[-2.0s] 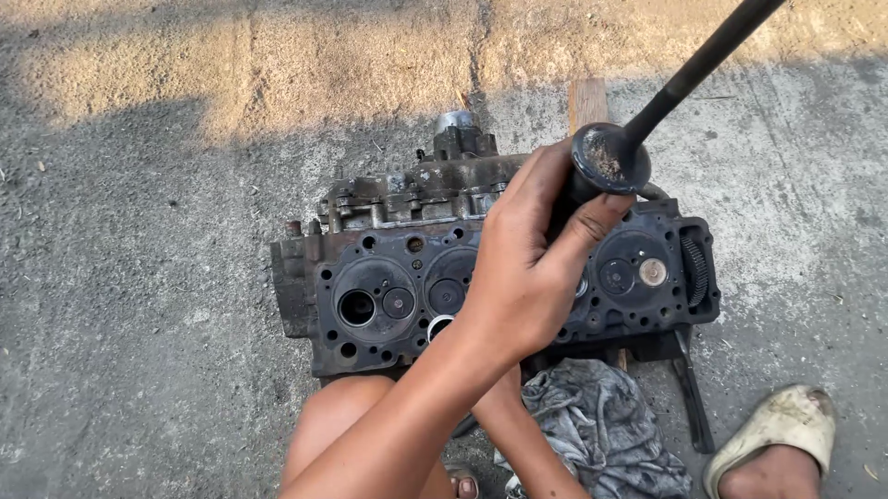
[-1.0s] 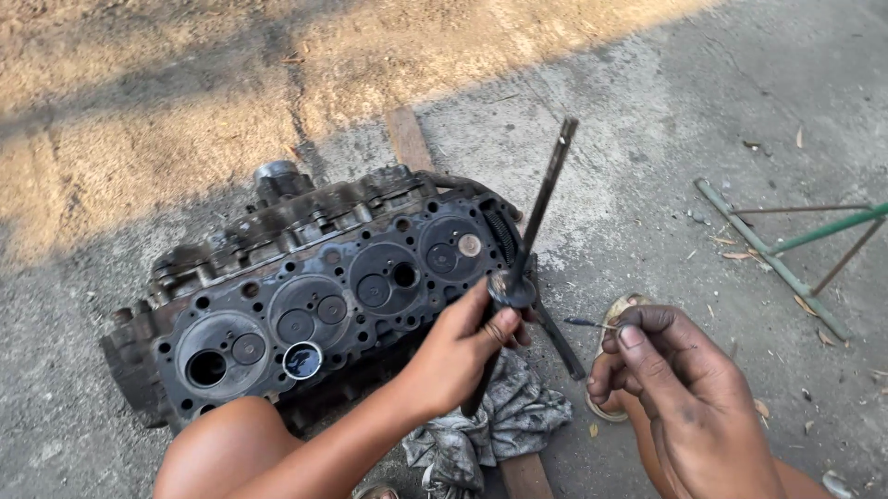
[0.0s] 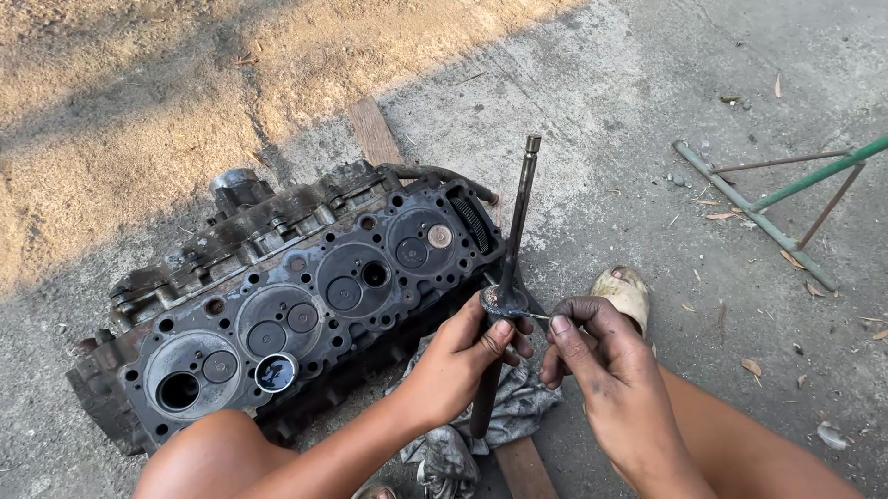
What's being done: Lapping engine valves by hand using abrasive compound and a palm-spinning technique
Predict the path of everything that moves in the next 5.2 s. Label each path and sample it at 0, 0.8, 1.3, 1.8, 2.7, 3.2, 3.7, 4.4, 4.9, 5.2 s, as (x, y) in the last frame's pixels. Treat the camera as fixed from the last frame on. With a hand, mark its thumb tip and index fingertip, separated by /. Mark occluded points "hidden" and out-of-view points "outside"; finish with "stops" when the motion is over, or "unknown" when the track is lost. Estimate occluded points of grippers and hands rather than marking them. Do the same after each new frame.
steel engine valve: (515, 243) (510, 239) (503, 228) (306, 154) (378, 149) (500, 235) (513, 249) (517, 244) (526, 239) (396, 153)
black suction lapping stick: (488, 381) (488, 384) (472, 324) (293, 260) (356, 261) (498, 383) (504, 398) (502, 396) (458, 326) (335, 270)
thin metal applicator wire: (536, 316) (538, 315) (560, 306) (368, 385) (478, 354) (572, 328) (545, 343) (556, 335) (449, 355) (393, 365)
left hand: (507, 325)/(521, 317) (505, 326)/(518, 318) (491, 314)/(502, 313) (310, 233)/(318, 212) (365, 241)/(380, 229) (497, 326)/(516, 316) (508, 340)/(525, 335) (509, 340)/(528, 333) (483, 308)/(498, 295) (355, 252)/(349, 228)
right hand: (561, 330)/(548, 325) (565, 331)/(555, 325) (584, 324)/(579, 319) (384, 388)/(386, 382) (476, 368)/(469, 369) (605, 351)/(595, 337) (570, 365)/(564, 360) (579, 358)/(577, 345) (595, 346)/(597, 340) (410, 372)/(413, 365)

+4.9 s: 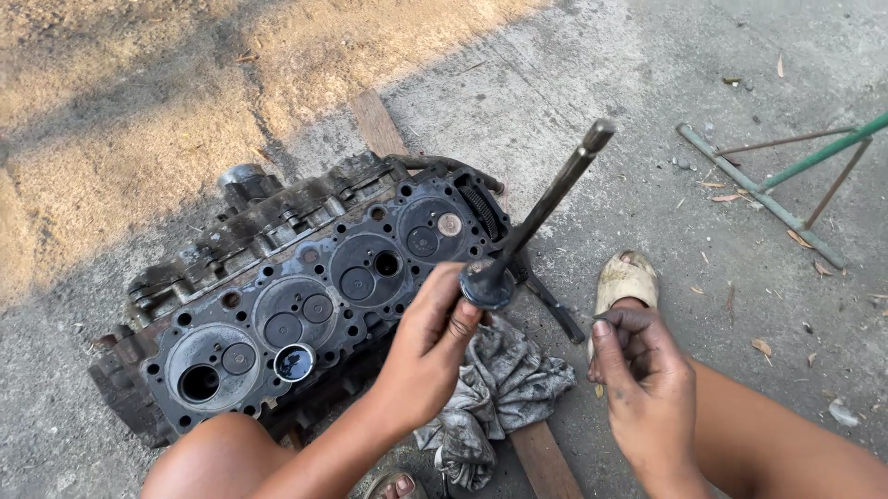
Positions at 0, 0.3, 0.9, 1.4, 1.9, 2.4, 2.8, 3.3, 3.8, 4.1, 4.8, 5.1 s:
steel engine valve: (527, 230) (394, 146) (297, 149) (406, 136) (545, 233) (551, 234) (552, 232) (550, 233) (552, 230) (431, 129) (356, 122) (374, 105)
black suction lapping stick: (461, 319) (335, 266) (281, 248) (391, 300) (522, 372) (532, 383) (530, 381) (526, 382) (473, 309) (345, 239) (318, 230) (342, 233)
thin metal applicator wire: (452, 348) (396, 360) (457, 349) (517, 337) (593, 323) (574, 336) (570, 331) (583, 327) hidden hidden hidden hidden
left hand: (485, 301)/(500, 287) (355, 247)/(348, 224) (304, 237)/(300, 208) (406, 250)/(414, 229) (533, 334)/(543, 310) (548, 345)/(551, 310) (549, 343)/(549, 305) (545, 341)/(547, 302) (513, 305)/(514, 269) (376, 220)/(373, 184) (335, 204)/(350, 187) (351, 208)/(383, 209)
right hand: (598, 336)/(599, 330) (413, 366)/(415, 359) (358, 367)/(362, 360) (513, 363)/(500, 362) (626, 347)/(615, 336) (594, 359)/(596, 348) (594, 352)/(595, 344) (607, 351)/(609, 343) (610, 344)/(617, 333) (430, 391)/(432, 382) (375, 370)/(379, 367) (496, 335)/(489, 325)

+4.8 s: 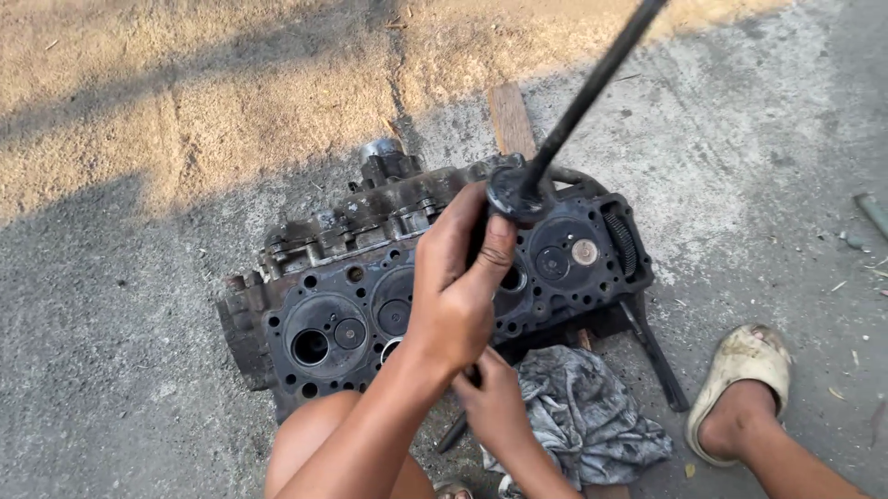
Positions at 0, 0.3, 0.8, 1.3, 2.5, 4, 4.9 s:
steel engine valve: (558, 139) (586, 126) (735, 261) (748, 273) (772, 279) (496, 163) (508, 153)
black suction lapping stick: (480, 243) (507, 253) (646, 413) (644, 425) (659, 408) (459, 298) (491, 338)
thin metal applicator wire: hidden hidden (757, 380) (732, 377) (732, 379) (446, 365) hidden
left hand: (511, 222)/(522, 204) (529, 231)/(552, 236) (671, 346)/(693, 359) (679, 357)/(698, 367) (690, 359)/(708, 372) (462, 265)/(483, 260) (490, 239)/(516, 252)
right hand: (450, 374)/(454, 371) (605, 383)/(595, 368) (797, 426)/(786, 399) (772, 416)/(763, 399) (770, 417)/(762, 403) (459, 377)/(463, 377) (638, 452)/(638, 421)

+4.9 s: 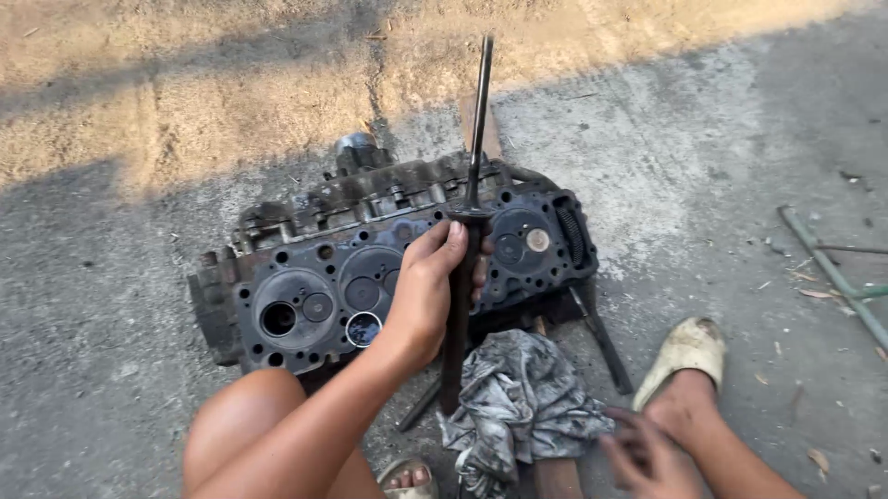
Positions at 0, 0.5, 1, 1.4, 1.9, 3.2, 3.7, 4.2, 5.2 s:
steel engine valve: (477, 150) (480, 257) (465, 254) hidden hidden (472, 268) hidden hidden hidden
black suction lapping stick: (458, 319) (443, 317) (440, 279) (449, 275) (452, 267) (491, 274) (507, 263) hidden hidden
left hand: (460, 227)/(484, 241) (464, 252)/(485, 277) (448, 249)/(463, 269) (453, 249)/(473, 270) (449, 241)/(456, 255) (505, 288)/(521, 308) (502, 269)/(505, 229) (541, 293)/(534, 257) (496, 223)/(478, 190)

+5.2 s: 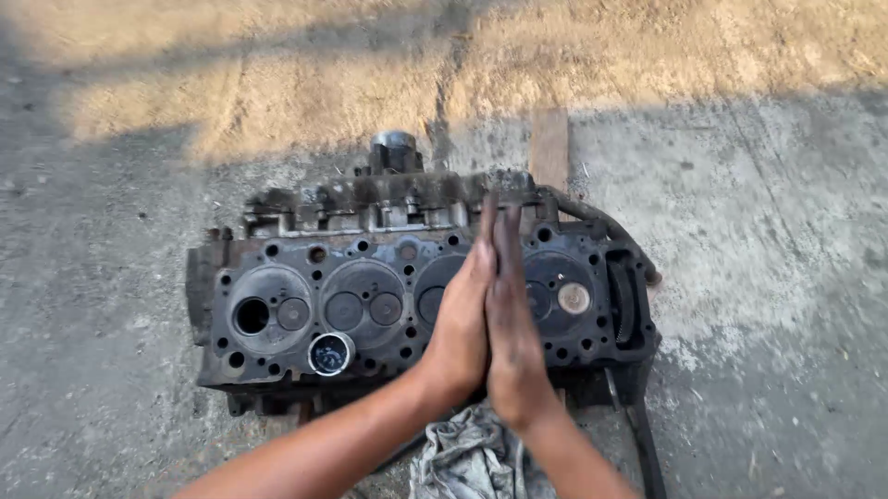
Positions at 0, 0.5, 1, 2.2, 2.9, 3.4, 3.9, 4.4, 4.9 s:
steel engine valve: hidden (474, 284) hidden hidden (477, 291) (475, 291) (474, 291) (472, 291) (457, 293)
black suction lapping stick: hidden (530, 283) (493, 274) (489, 283) (537, 285) (492, 302) (498, 305) (531, 288) (472, 294)
left hand: (480, 251)/(485, 204) (517, 264)/(521, 203) (506, 250)/(505, 190) (464, 202)/(471, 164) (485, 240)/(485, 193) (462, 242)/(460, 187) (504, 280)/(502, 232) (509, 302)/(512, 249) (507, 273)/(517, 202)
right hand: (505, 276)/(507, 205) (511, 297)/(508, 227) (512, 272)/(503, 199) (494, 290)/(488, 231) (528, 249)/(514, 201) (561, 218)/(539, 189) (541, 256)/(516, 218) (574, 206)/(556, 182) (578, 198)/(555, 155)

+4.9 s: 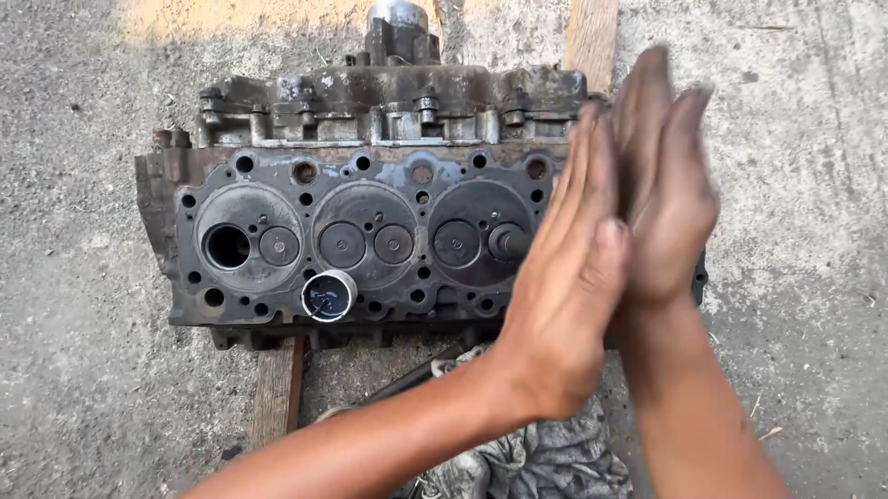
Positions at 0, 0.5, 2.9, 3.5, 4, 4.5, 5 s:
black suction lapping stick: (524, 244) (565, 261) (587, 232) (506, 253) (549, 241) (578, 246) (568, 265)
left hand: (609, 229)/(602, 115) (616, 169)/(577, 78) (563, 232)/(540, 157) (599, 186)/(599, 93) (522, 77)/(527, 0) (530, 183)/(528, 108) (584, 40)/outside
right hand: (717, 112)/(653, 46) (679, 145)/(625, 87) (668, 109)/(607, 61) (679, 162)/(607, 89) (601, 215)/(520, 134) (613, 153)/(577, 95) (673, 224)/(580, 104)

